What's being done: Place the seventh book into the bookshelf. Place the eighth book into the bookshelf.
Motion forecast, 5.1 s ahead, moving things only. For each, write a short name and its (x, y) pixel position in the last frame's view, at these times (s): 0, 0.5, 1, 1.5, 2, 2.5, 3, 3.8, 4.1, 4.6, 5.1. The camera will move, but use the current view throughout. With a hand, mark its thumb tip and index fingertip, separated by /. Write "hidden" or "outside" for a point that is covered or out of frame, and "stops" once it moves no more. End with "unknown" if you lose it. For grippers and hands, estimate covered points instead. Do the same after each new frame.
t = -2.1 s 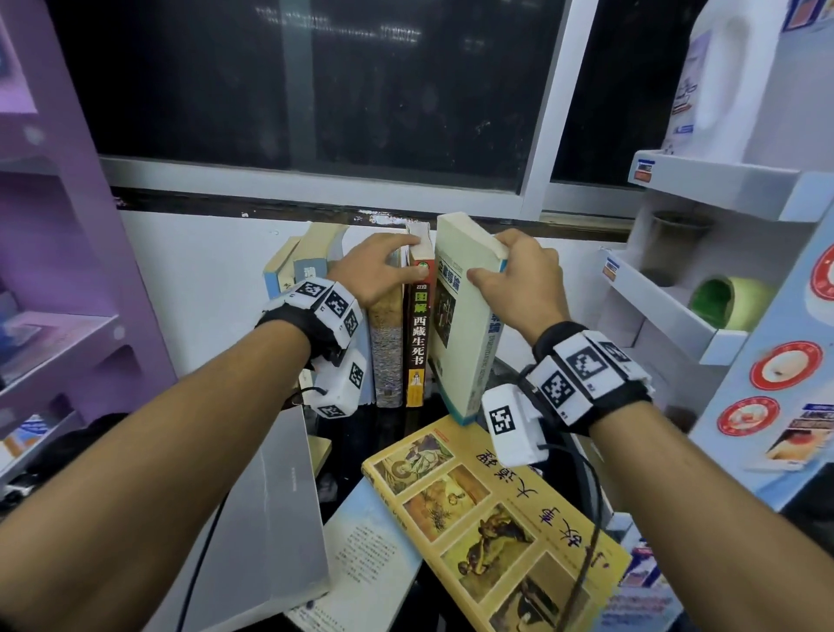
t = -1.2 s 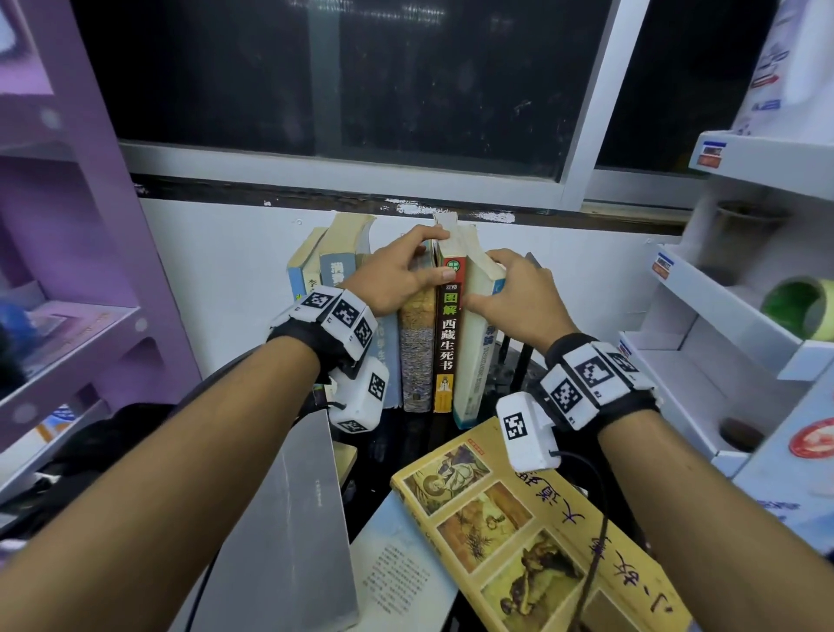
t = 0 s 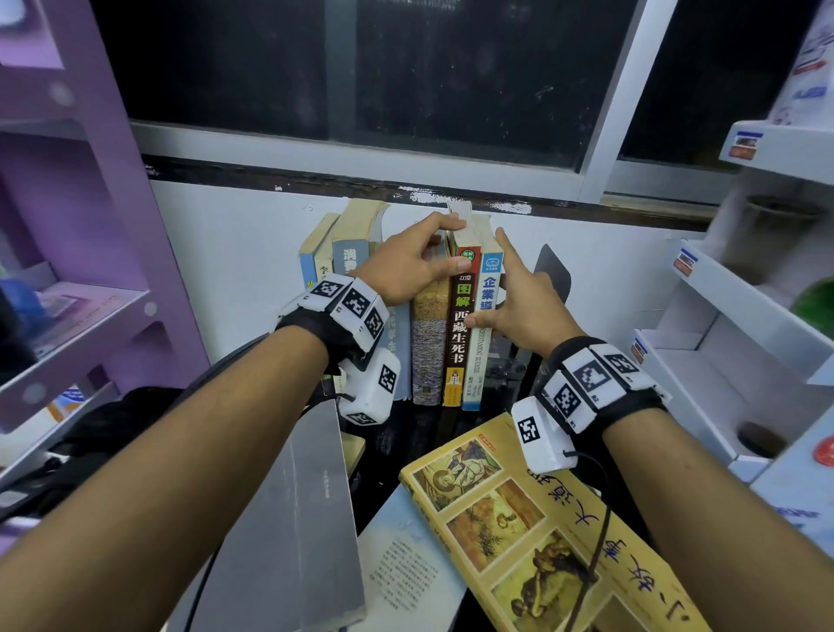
gray book: (289, 528) (289, 528) (289, 528) (289, 528) (289, 528) (269, 524) (270, 515) (402, 415) (482, 402) (512, 395) (528, 430)
left hand: (466, 260)/(464, 227) (469, 260)/(465, 224) (471, 264)/(471, 231) (426, 293)/(430, 267) (295, 398)/(290, 377) (250, 443)/(226, 429) (243, 454)/(219, 412) (354, 336)/(359, 303) (437, 332)/(439, 293) (505, 334)/(502, 291) (496, 286)/(526, 301)
right hand: (465, 318)/(501, 227) (468, 320)/(492, 245) (472, 318)/(492, 254) (479, 328)/(500, 280) (334, 416)/(366, 378) (275, 470)/(326, 429) (274, 492)/(328, 433) (413, 349)/(446, 310) (502, 345)/(531, 309) (538, 344)/(567, 320) (483, 416)/(535, 314)

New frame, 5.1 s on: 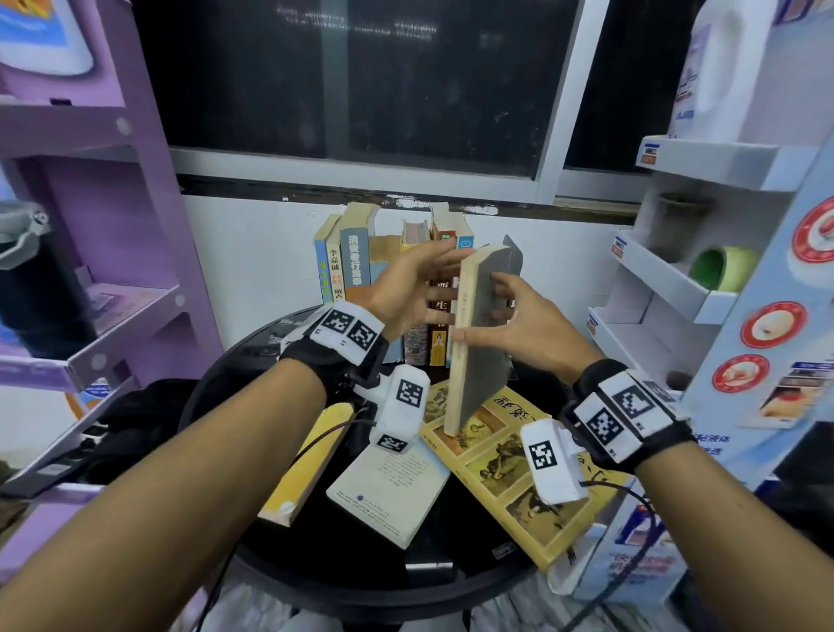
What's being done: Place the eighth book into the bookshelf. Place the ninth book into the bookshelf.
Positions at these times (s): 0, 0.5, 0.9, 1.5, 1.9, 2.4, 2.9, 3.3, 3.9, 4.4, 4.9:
gray book: (480, 335) (507, 332) (501, 305) (483, 283) (475, 288) (471, 293) (467, 293) (468, 295) (470, 292) (480, 298) (480, 298)
yellow book with four cover pictures: (519, 472) (519, 472) (519, 472) (519, 472) (519, 472) (519, 472) (519, 472) (519, 472) (519, 472) (519, 472) (501, 461)
left hand: (455, 243)/(478, 258) (459, 242)/(469, 235) (454, 241)/(444, 208) (458, 241)/(449, 210) (457, 242)/(452, 213) (456, 242)/(452, 213) (454, 243)/(451, 213) (454, 243)/(451, 212) (449, 252)/(443, 216) (444, 292)/(437, 261) (445, 394)/(423, 398)
right hand: (451, 331)/(487, 271) (504, 304)/(514, 258) (509, 281)/(526, 234) (476, 268)/(489, 227) (465, 277)/(475, 238) (463, 312)/(470, 246) (460, 312)/(468, 245) (461, 313)/(469, 248) (461, 305)/(475, 258) (466, 346)/(487, 317) (482, 413)/(505, 388)

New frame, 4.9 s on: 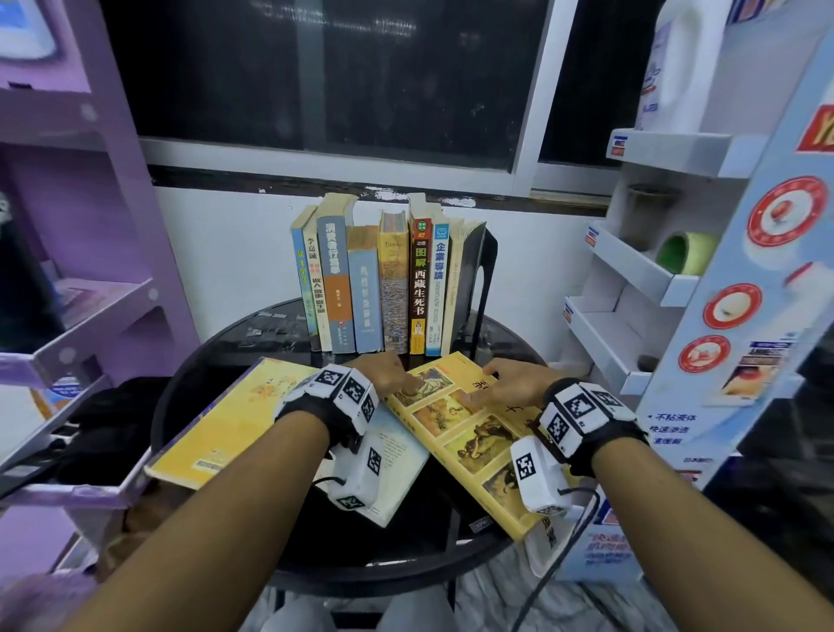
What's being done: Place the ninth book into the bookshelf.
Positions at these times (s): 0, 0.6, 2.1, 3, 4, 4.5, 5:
yellow book with four cover pictures: (476, 437) (477, 424) (486, 349) (501, 300) (476, 268) (466, 272) (463, 278)
left hand: (423, 379)/(402, 384) (430, 357)/(420, 350) (480, 236)/(497, 251) (453, 229)/(449, 201) (446, 249)/(437, 206) stops
right hand: (459, 396)/(483, 373) (465, 397)/(488, 362) (455, 320)/(480, 280) (507, 252)/(519, 233) (477, 241)/(487, 218) (457, 243)/(463, 225) (451, 292)/(460, 235)

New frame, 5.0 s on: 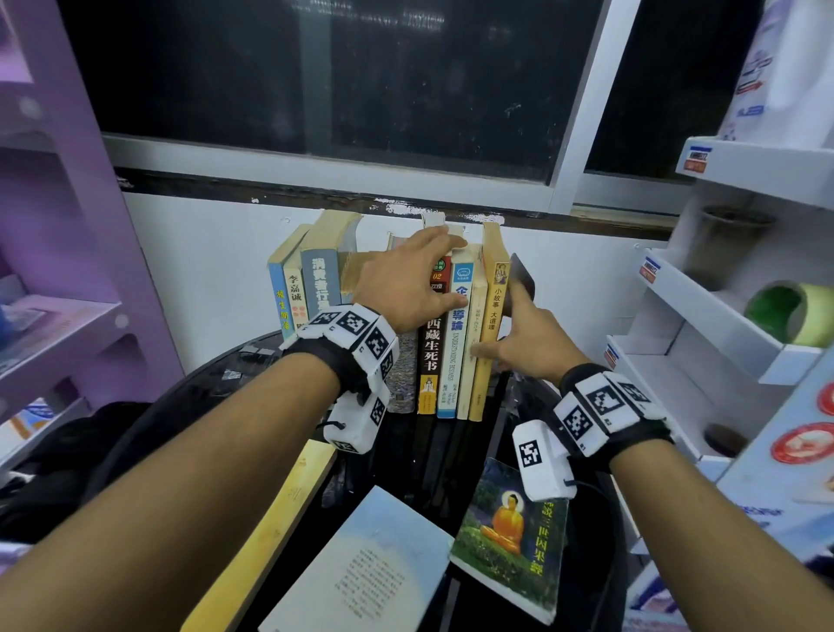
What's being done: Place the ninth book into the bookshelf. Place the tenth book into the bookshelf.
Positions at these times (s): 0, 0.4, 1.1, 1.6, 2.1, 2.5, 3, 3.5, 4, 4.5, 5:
pale blue and white paperback: (364, 577) (364, 577) (364, 577) (364, 577) (364, 577) (371, 574) (372, 568) (371, 536) (373, 462) (405, 475) (483, 459)
left hand: (468, 295)/(461, 239) (468, 295)/(460, 239) (463, 297)/(453, 237) (448, 303)/(441, 244) (404, 430)/(402, 385) (377, 539)/(377, 479) (360, 580)/(370, 488) (366, 535)/(375, 454) (364, 456)/(351, 399) (395, 505)/(422, 404) (428, 394)/(441, 352)
right hand: (473, 348)/(488, 274) (475, 356)/(483, 289) (472, 353)/(482, 294) (469, 354)/(483, 310) (436, 444)/(464, 383) (399, 546)/(426, 488) (384, 610)/(428, 534) (386, 558)/(421, 483) (416, 432)/(448, 402) (393, 445)/(409, 400) (494, 422)/(491, 394)

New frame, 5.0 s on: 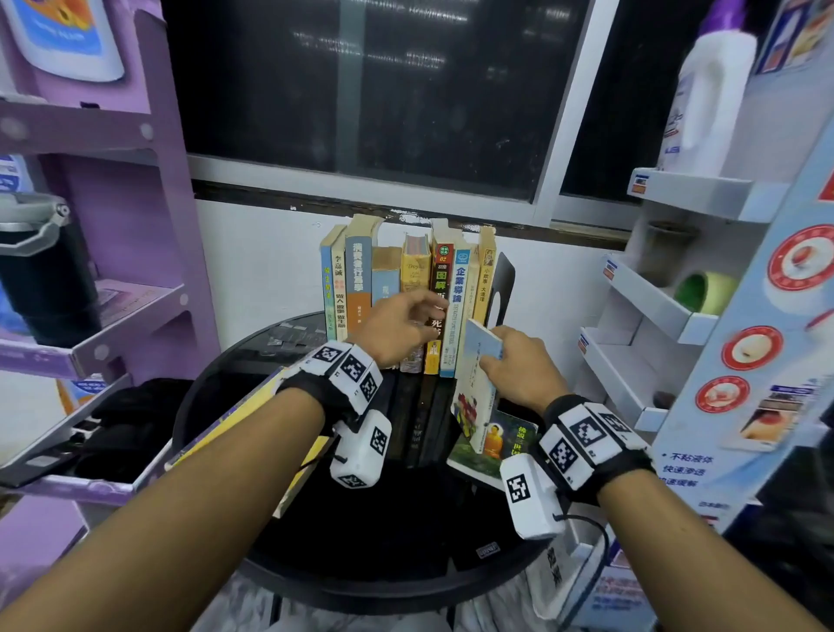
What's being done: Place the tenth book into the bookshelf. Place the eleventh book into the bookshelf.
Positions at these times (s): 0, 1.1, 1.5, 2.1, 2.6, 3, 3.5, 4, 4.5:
pale blue and white paperback: (476, 384) (496, 336) (489, 331) stops
left hand: (438, 332)/(447, 304) (482, 276)/(482, 231) (479, 280)/(481, 235) (479, 280)/(482, 234) (479, 278)/(482, 233) (478, 280)/(479, 230) (475, 306)/(477, 270) (485, 405)/(473, 384) (494, 444)/(479, 411)
right hand: (483, 354)/(482, 339) (497, 313)/(496, 306) (481, 318)/(479, 300) (478, 336)/(474, 296) (480, 332)/(477, 293) (481, 332)/(480, 299) (487, 367)/(490, 348) (500, 431)/(518, 412) (506, 454)/(524, 422)

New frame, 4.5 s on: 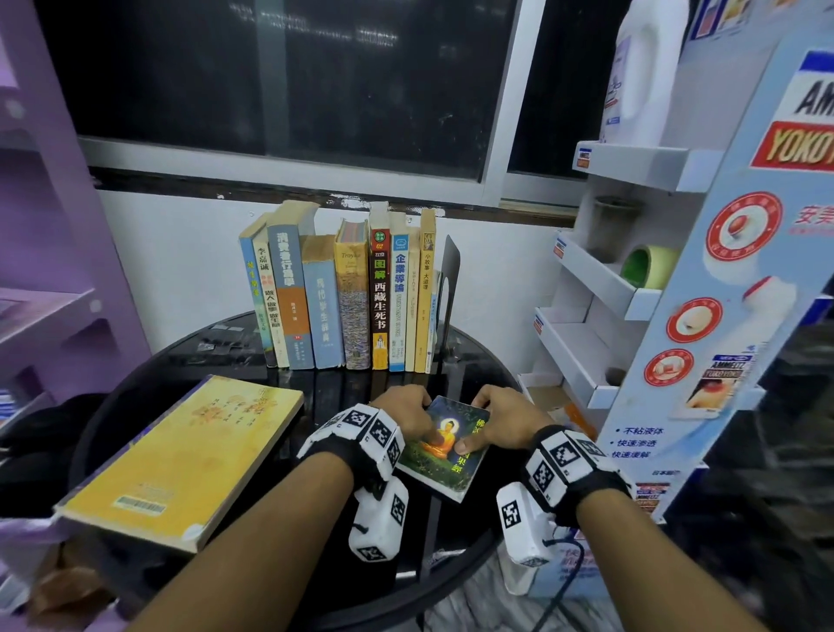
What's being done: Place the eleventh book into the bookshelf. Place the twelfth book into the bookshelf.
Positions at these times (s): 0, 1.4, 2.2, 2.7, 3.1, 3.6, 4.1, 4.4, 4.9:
small green Buddha book: (443, 446) (464, 377) (447, 328) (439, 324) (437, 327) (435, 328) (436, 328) (436, 328) (435, 341)
left hand: (443, 440)/(429, 405) (450, 401)/(461, 334) (425, 263)/(426, 214) (425, 267)/(427, 219) (425, 266)/(424, 219) (422, 264)/(422, 219) (424, 265)/(424, 216) (414, 269)/(416, 221) (364, 301)/(361, 266)
right hand: (456, 449)/(474, 413) (464, 353)/(456, 342) (447, 319)/(446, 300) (430, 322)/(436, 291) (430, 328)/(425, 290) (428, 327)/(421, 285) (430, 327)/(425, 300) (428, 329)/(428, 304) (435, 329)/(442, 318)

